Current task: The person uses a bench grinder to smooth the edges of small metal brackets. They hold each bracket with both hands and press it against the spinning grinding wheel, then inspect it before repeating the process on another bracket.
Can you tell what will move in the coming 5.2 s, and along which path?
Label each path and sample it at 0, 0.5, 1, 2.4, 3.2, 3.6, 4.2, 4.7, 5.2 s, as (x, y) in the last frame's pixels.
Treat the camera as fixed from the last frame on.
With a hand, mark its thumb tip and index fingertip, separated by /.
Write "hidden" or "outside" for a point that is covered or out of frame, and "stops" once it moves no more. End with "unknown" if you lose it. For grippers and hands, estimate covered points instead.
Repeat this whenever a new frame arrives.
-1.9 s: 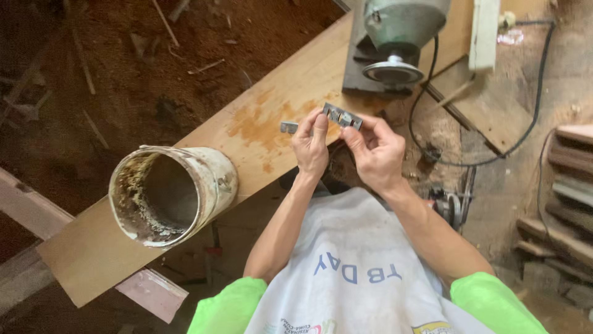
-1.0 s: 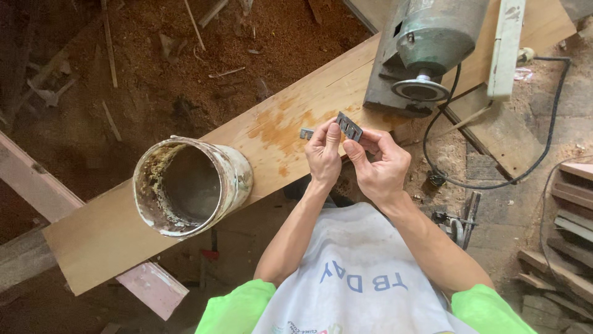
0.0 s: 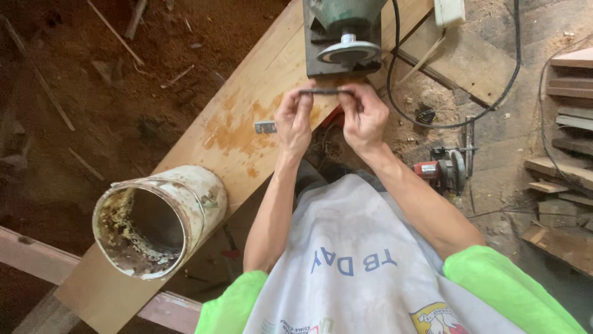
slotted metal bracket: (326, 91) (324, 66) (328, 65) (321, 70) (307, 105) (291, 118) (293, 124) (313, 129) (317, 129)
left hand: (308, 94)/(311, 84) (303, 73)/(306, 64) (309, 71)/(312, 61) (304, 74)/(308, 66) (294, 112)/(297, 96) (283, 123)/(285, 103) (288, 121)/(286, 100) (297, 128)/(293, 107) (304, 127)/(299, 107)
right hand: (342, 90)/(344, 87) (333, 70)/(335, 69) (339, 69)/(342, 69) (335, 71)/(338, 73) (317, 119)/(319, 108) (295, 142)/(299, 125) (300, 145)/(305, 132) (332, 132)/(337, 128) (332, 135)/(340, 128)

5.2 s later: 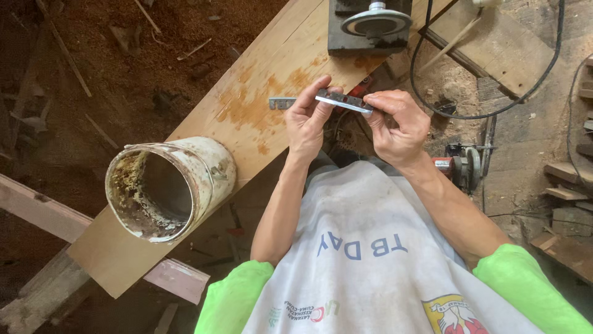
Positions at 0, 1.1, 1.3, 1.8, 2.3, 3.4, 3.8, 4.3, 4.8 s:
slotted metal bracket: (345, 101) (357, 40) (360, 39) (354, 41) (347, 43) (361, 46) (348, 83) (355, 83) (361, 84)
left hand: (329, 100)/(326, 79) (338, 41)/(341, 32) (343, 43)/(344, 33) (334, 43)/(339, 35) (327, 43)/(334, 36) (343, 52)/(344, 41) (333, 86)/(332, 68) (341, 85)/(342, 65) (347, 84)/(349, 62)
right hand: (362, 107)/(372, 99) (372, 41)/(373, 44) (375, 42)/(376, 42) (369, 44)/(374, 47) (361, 43)/(368, 51) (377, 48)/(377, 46) (355, 104)/(360, 89) (358, 109)/(367, 91) (367, 110)/(376, 93)

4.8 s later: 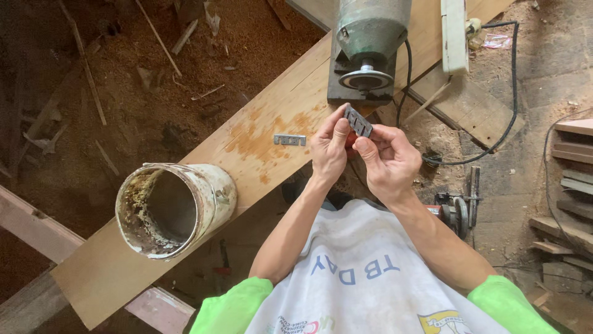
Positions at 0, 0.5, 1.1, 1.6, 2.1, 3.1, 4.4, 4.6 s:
slotted metal bracket: (358, 122) (363, 132) (362, 126) (363, 98) (368, 94) stops
left hand: (346, 122)/(348, 105) (346, 132)/(343, 113) (343, 128)/(346, 116) (346, 102)/(348, 97) (355, 98)/(353, 91) (350, 96)/(350, 90) (356, 96)/(355, 92) (355, 97)/(355, 92)
right hand: (362, 141)/(369, 128) (383, 136)/(389, 129) (379, 130)/(383, 128) (379, 100)/(379, 95) (383, 97)/(385, 94) (377, 96)/(380, 95) (385, 94)/(388, 95) (383, 94)/(387, 94)

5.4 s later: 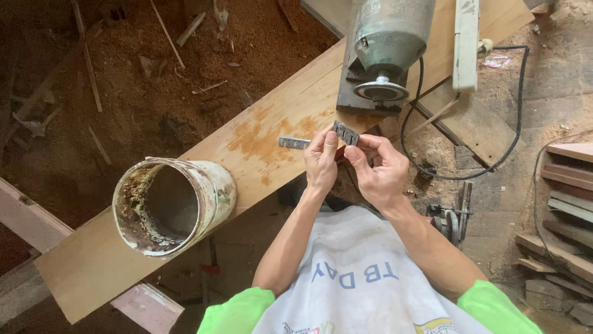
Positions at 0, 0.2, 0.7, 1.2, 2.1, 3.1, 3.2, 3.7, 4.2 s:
slotted metal bracket: (346, 133) (348, 136) (350, 139) (357, 146) (353, 100) stops
left hand: (332, 135)/(339, 126) (335, 137)/(341, 127) (335, 139)/(337, 125) (343, 144)/(340, 125) (337, 102)/(339, 93) (338, 103)/(341, 96) stops
right hand: (350, 150)/(357, 139) (351, 154)/(358, 142) (363, 154)/(370, 147) (376, 151)/(383, 144) (363, 104)/(366, 105) (362, 103)/(367, 108) (363, 103)/(367, 107) stops

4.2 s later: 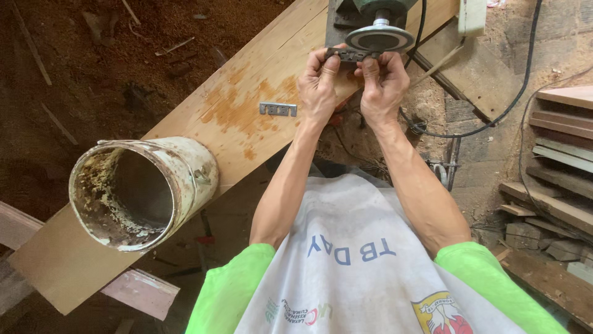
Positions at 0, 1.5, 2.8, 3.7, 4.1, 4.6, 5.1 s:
slotted metal bracket: (353, 55) (365, 95) (363, 115) (343, 57) stops
left hand: (335, 58)/(339, 53) (352, 98)/(353, 79) (349, 110)/(344, 86) (326, 60)/(327, 49) (333, 61)/(334, 48) (334, 63)/(336, 56) (332, 58)/(335, 51)
right hand: (368, 58)/(371, 62) (373, 118)/(379, 108) (386, 125)/(398, 118) (357, 61)/(359, 60) (363, 61)/(363, 67) stops

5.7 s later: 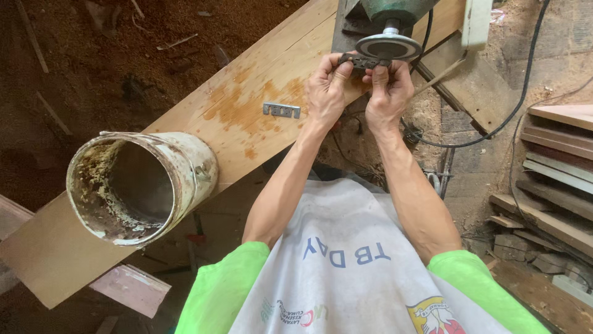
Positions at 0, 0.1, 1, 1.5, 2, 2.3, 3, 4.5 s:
slotted metal bracket: (365, 61) (366, 61) (361, 62) (363, 82) (386, 107) (389, 109) (389, 125) (375, 67)
left hand: (350, 63)/(352, 56) (351, 63)/(353, 56) (344, 63)/(347, 57) (347, 86)/(341, 70) (370, 110)/(372, 93) (373, 109)/(373, 95) (364, 123)/(362, 105) (359, 71)/(360, 61)
right hand: (380, 65)/(378, 69) (380, 65)/(378, 68) (376, 64)/(377, 68) (381, 93)/(379, 90) (392, 130)/(396, 122) (394, 130)/(400, 121) (410, 133)/(421, 129) (397, 73)/(394, 67)

